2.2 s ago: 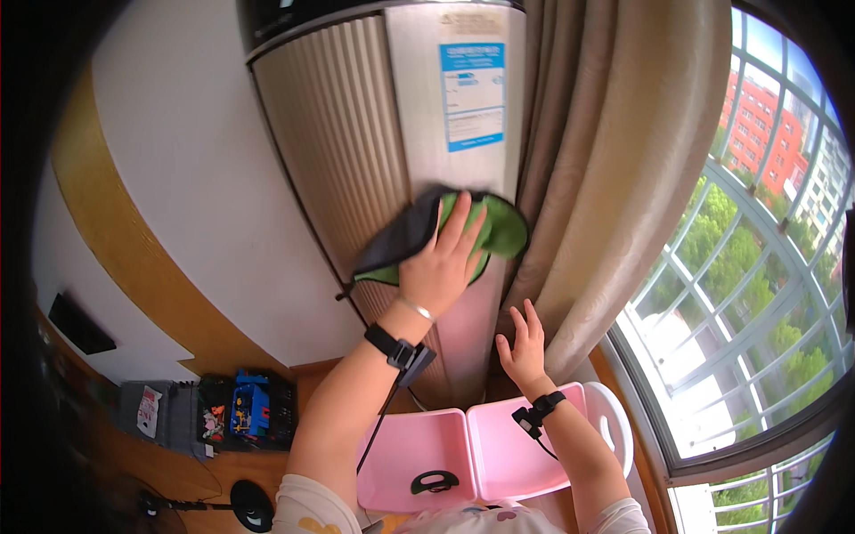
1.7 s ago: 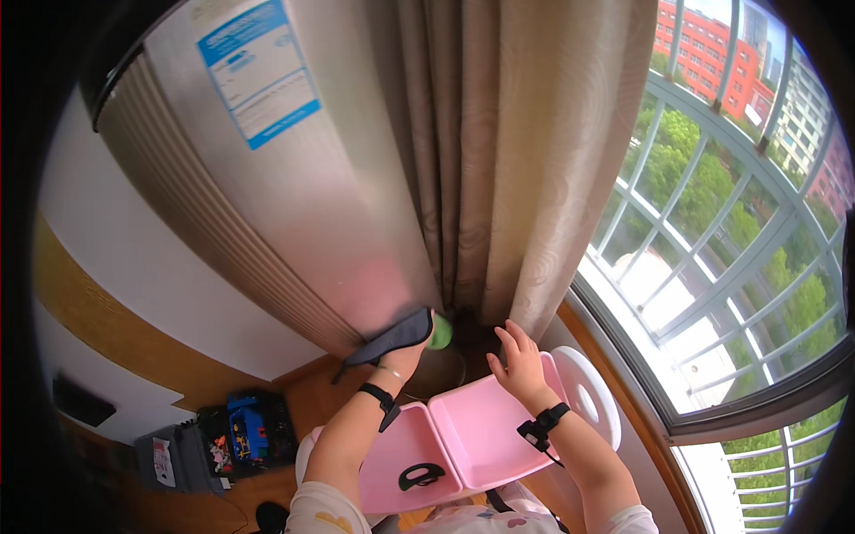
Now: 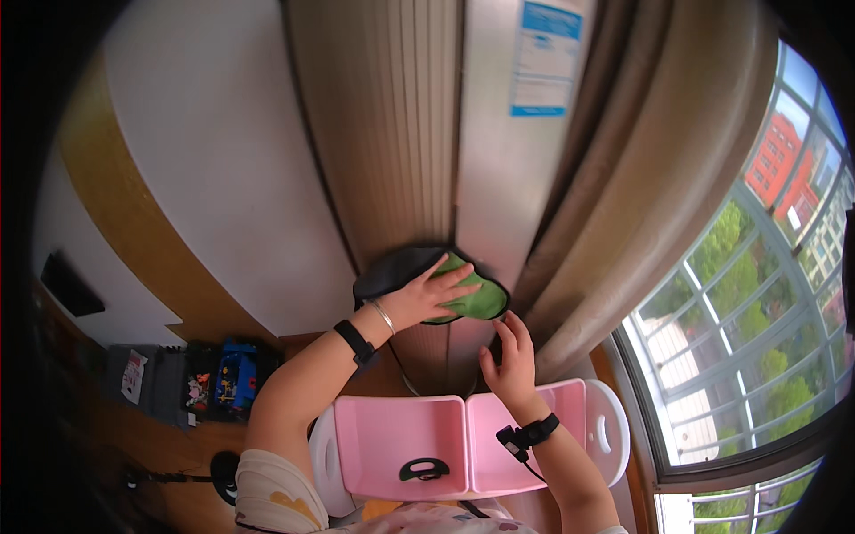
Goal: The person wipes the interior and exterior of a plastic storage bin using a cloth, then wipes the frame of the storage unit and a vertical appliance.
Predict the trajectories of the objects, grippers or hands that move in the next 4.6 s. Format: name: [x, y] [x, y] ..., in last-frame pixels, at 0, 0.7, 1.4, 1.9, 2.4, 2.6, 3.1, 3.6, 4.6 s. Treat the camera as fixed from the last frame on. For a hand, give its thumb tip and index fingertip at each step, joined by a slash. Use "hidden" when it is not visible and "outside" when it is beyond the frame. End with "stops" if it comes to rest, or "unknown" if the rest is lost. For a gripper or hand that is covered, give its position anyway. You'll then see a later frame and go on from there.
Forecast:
green and gray cleaning cloth: [432, 284] [367, 249] [327, 160] [327, 101] [370, 282] [361, 210] [373, 300] [373, 261] [425, 344]
left hand: [457, 306]/[480, 288] [385, 247]/[367, 218] [334, 141]/[323, 132] [319, 77]/[322, 72] [378, 260]/[375, 253] [375, 207]/[360, 188] [385, 292]/[373, 275] [428, 281]/[380, 235] [452, 345]/[454, 336]
right hand: [485, 350]/[497, 322] [406, 234]/[407, 202] [417, 241]/[422, 210] [411, 244]/[415, 213] [405, 242]/[411, 211] [414, 242]/[420, 211] [407, 237]/[413, 206] [412, 240]/[417, 207] [406, 238]/[400, 203]

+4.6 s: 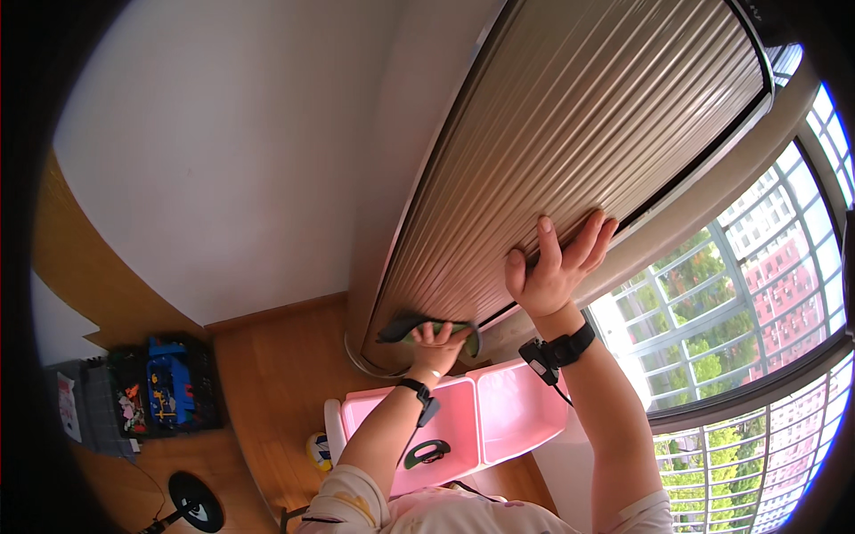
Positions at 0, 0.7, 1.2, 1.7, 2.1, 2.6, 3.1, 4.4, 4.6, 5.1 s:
green and gray cleaning cloth: [429, 334] [401, 312] [400, 275] [374, 278] [405, 240] [391, 306] [413, 158] [392, 227] [373, 284] [379, 249]
left hand: [457, 332]/[463, 324] [427, 309]/[410, 292] [431, 270]/[409, 262] [390, 265]/[359, 249] [430, 230]/[396, 201] [374, 264]/[362, 251] [446, 156]/[409, 108] [395, 210]/[398, 207] [387, 263]/[376, 253] [400, 255]/[387, 225]

